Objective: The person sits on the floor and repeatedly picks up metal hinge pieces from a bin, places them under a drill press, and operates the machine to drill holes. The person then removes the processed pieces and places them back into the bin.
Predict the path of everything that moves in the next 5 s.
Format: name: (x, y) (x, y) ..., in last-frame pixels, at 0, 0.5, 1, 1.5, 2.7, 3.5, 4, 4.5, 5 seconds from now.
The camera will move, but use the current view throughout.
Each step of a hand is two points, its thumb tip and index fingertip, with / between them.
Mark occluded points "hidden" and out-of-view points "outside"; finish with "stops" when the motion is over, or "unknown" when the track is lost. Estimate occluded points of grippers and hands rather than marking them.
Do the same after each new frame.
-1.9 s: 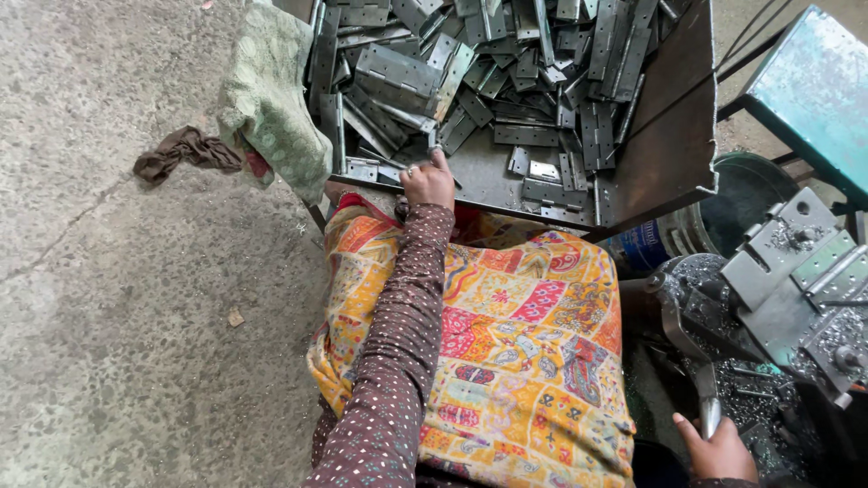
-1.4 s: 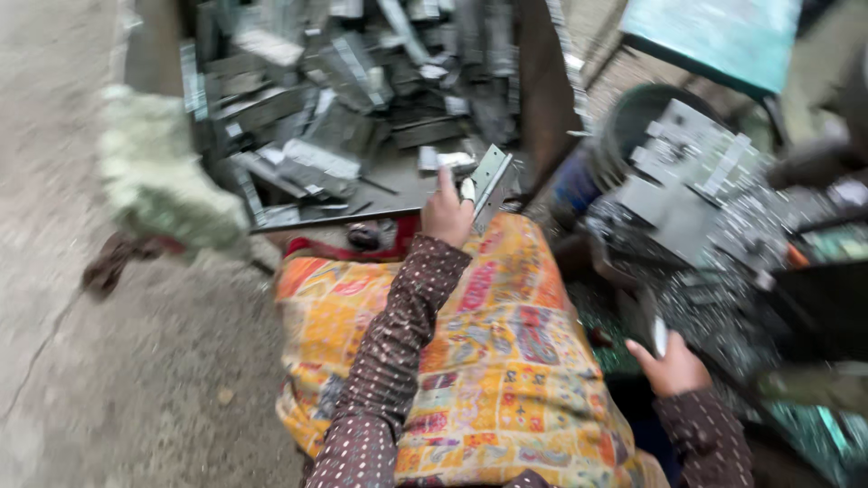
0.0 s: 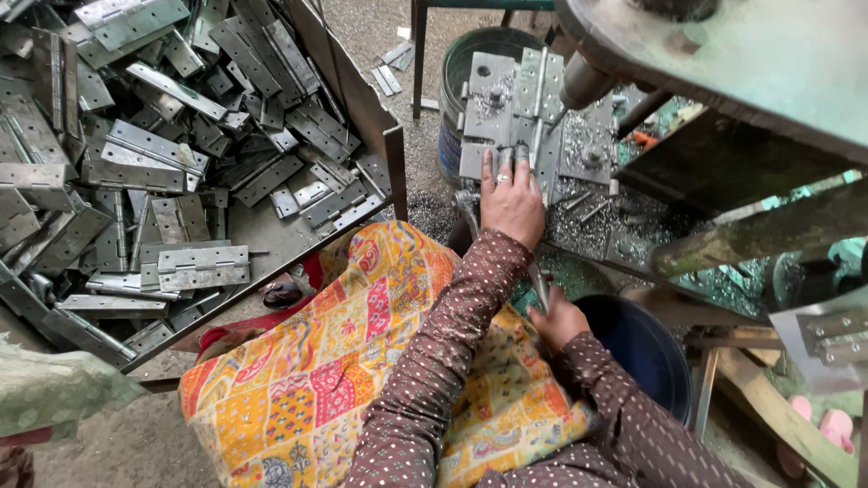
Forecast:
steel hinge: (534, 156) (535, 155) (537, 135) (541, 119) (537, 186) (518, 160) (536, 155) (535, 144) (537, 143)
metal lever handle: (537, 282) (533, 284) (541, 266) (542, 257) (555, 275) (559, 279) (553, 275) (545, 257) (542, 268)
left hand: (530, 189)/(524, 177) (527, 190)/(523, 183) (533, 168)/(527, 163) (536, 164)/(530, 159) (537, 234)/(533, 217) (513, 176)/(506, 161) (537, 197)/(527, 179) (528, 181)/(523, 178) (532, 180)/(527, 182)
right hand: (529, 309)/(551, 302) (530, 312)/(552, 299) (533, 298)/(563, 290) (538, 296)/(567, 284) (555, 276)/(574, 253) (590, 268)/(602, 254) (567, 274)/(584, 260) (537, 293)/(565, 281) (538, 303)/(565, 288)

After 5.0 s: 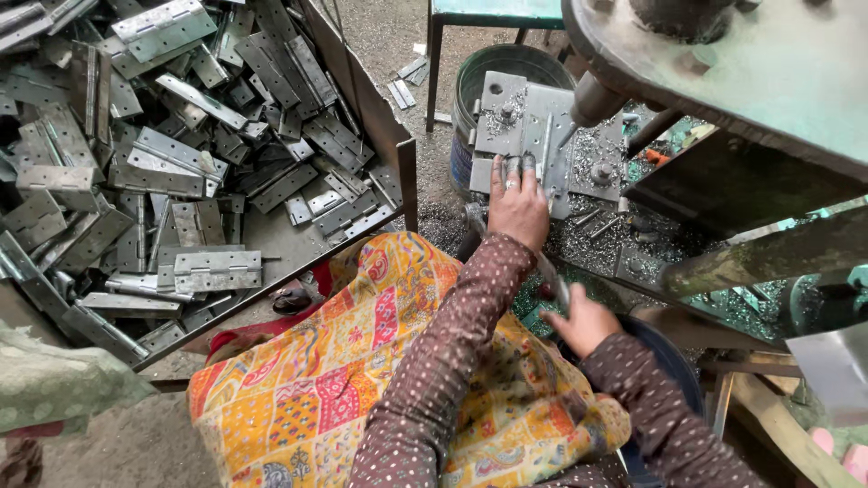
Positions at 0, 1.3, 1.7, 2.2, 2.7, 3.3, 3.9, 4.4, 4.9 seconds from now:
steel hinge: (545, 152) (555, 106) (555, 106) (555, 106) (555, 106) (555, 106) (555, 106) (559, 98) (554, 98)
steel hinge: (217, 271) (217, 271) (229, 269) (296, 235) (348, 234) (562, 185) (555, 183) (553, 163) (550, 160)
metal lever handle: (551, 275) (546, 270) (563, 265) (562, 263) (551, 264) (566, 261) (566, 268) (566, 263) (557, 270)
left hand: (539, 188)/(535, 190) (388, 229)/(383, 209) (199, 284)/(158, 270) (280, 260)/(270, 240) (349, 259)/(340, 251) (559, 246)/(561, 240) (566, 239)/(555, 217) (546, 191)/(542, 178) (543, 189)/(538, 173)
right hand: (547, 311)/(574, 296) (544, 308)/(572, 301) (562, 301)/(586, 290) (557, 292)/(583, 280) (548, 295)/(576, 287) (554, 290)/(581, 281) (550, 297)/(583, 285) (553, 295)/(585, 284) (550, 302)/(580, 287)

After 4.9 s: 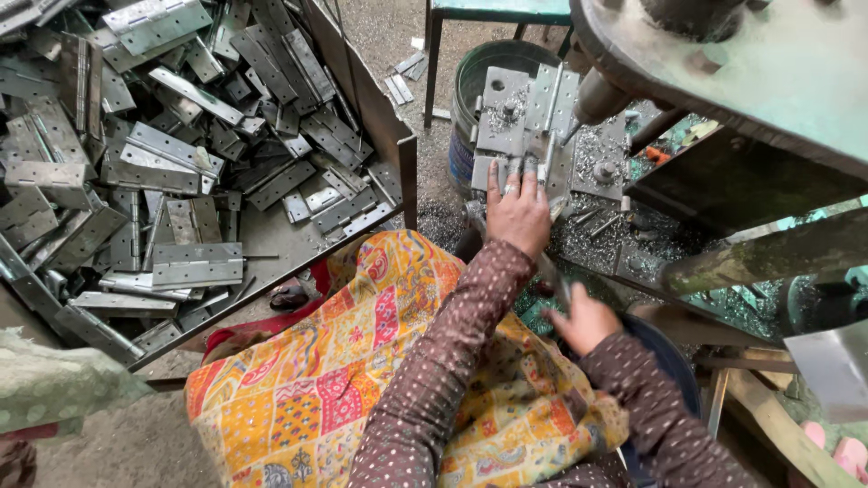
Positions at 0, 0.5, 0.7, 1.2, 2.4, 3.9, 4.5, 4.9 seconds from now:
steel hinge: (552, 99) (554, 76) hidden hidden hidden hidden hidden hidden
steel hinge: (547, 163) (546, 144) (551, 130) (552, 116) (545, 166) (545, 150) (554, 136) (555, 104)
metal lever handle: (553, 275) (550, 284) (555, 266) (555, 265) (571, 282) (540, 288) (542, 286) (546, 276)
left hand: (540, 195)/(535, 178) (537, 191)/(533, 188) (545, 167)/(541, 160) (543, 155)/(538, 154) (585, 168)/(577, 167) (536, 186)/(531, 186) (543, 183)/(541, 181) (546, 154)/(539, 158)
right hand: (546, 307)/(576, 292) (539, 315)/(564, 301) (547, 304)/(577, 293) (550, 303)/(578, 293) (590, 277)/(608, 258) (538, 322)/(561, 304) (533, 322)/(557, 309) (543, 310)/(569, 300)

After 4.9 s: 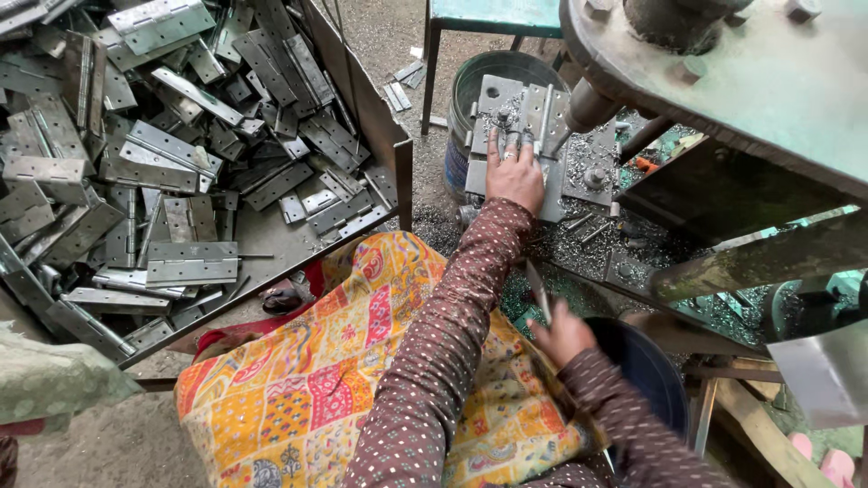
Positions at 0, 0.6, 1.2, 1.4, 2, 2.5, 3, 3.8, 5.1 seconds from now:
steel hinge: (545, 119) (545, 120) (545, 120) (545, 120) (545, 120) (545, 120) (545, 120) (551, 87) hidden
steel hinge: (193, 264) (193, 264) (193, 264) (193, 269) (219, 281) (514, 165) (544, 181) (541, 144) (546, 123)
metal lever handle: (536, 285) (538, 275) (554, 273) (544, 274) (544, 272) (548, 267) (551, 269) (549, 260) (536, 291)
left hand: (536, 167)/(529, 170) (283, 259)/(267, 240) (199, 283)/(165, 268) (211, 265)/(204, 246) (249, 276)/(250, 268) (533, 193)/(522, 166) (538, 219)/(533, 198) (538, 173)/(532, 167) (534, 162)/(530, 167)
right hand: (532, 318)/(558, 309) (537, 310)/(567, 304) (553, 310)/(577, 300) (543, 309)/(566, 299) (542, 303)/(569, 291) (539, 300)/(566, 293) (538, 304)/(571, 292) (542, 297)/(573, 287) (530, 314)/(551, 313)

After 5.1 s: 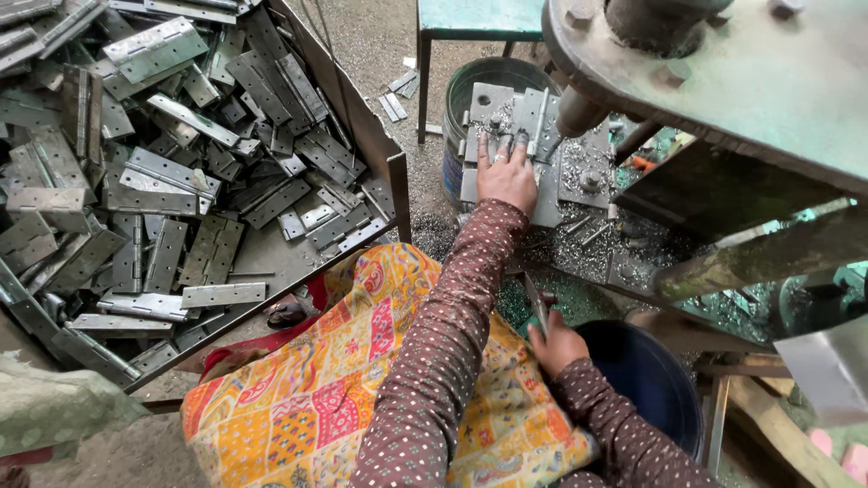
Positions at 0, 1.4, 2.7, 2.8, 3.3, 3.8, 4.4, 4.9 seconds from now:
steel hinge: (538, 125) (542, 210) (531, 163) (514, 179) (534, 183) (531, 183) (533, 177) (535, 172)
metal lever handle: (534, 297) (558, 288) (558, 288) (558, 288) (559, 290) (534, 291) stops
left hand: (527, 166)/(524, 170) (545, 235)/(543, 224) (531, 182)/(522, 168) (528, 202)/(526, 189) (538, 216)/(525, 200) (530, 197)/(525, 181) (532, 191)/(528, 178) (531, 206)/(525, 199)
right hand: (530, 321)/(551, 318) (588, 274)/(603, 263) (579, 279)/(590, 269) (579, 278)/(591, 267) (577, 279)/(587, 269) (528, 332)/(558, 299) (532, 321)/(561, 307) (531, 329)/(554, 306)

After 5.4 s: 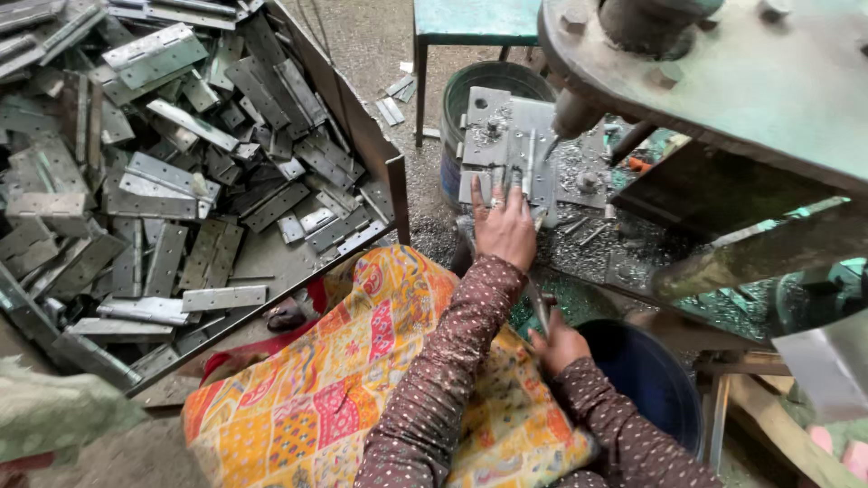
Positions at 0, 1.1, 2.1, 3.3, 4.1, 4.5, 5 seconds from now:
steel hinge: (529, 165) (529, 129) (534, 117) (534, 117) (534, 117) (535, 95) hidden
steel hinge: (224, 298) (224, 298) (222, 300) (531, 195) (531, 176) (529, 158) (535, 146)
metal lever handle: (536, 298) (535, 292) (554, 264) (550, 279) (537, 300) (547, 271) (547, 269)
left hand: (521, 206)/(523, 200) (519, 181)/(520, 188) (218, 303)/(215, 288) (526, 221)/(519, 203) (527, 203)/(524, 187) (528, 187)/(521, 181) (527, 190)/(525, 181)
right hand: (530, 329)/(554, 316) (533, 328)/(554, 312) (554, 300)/(577, 286) (538, 309)/(570, 295) (531, 324)/(552, 299) (538, 310)/(567, 294) (541, 308)/(570, 294)

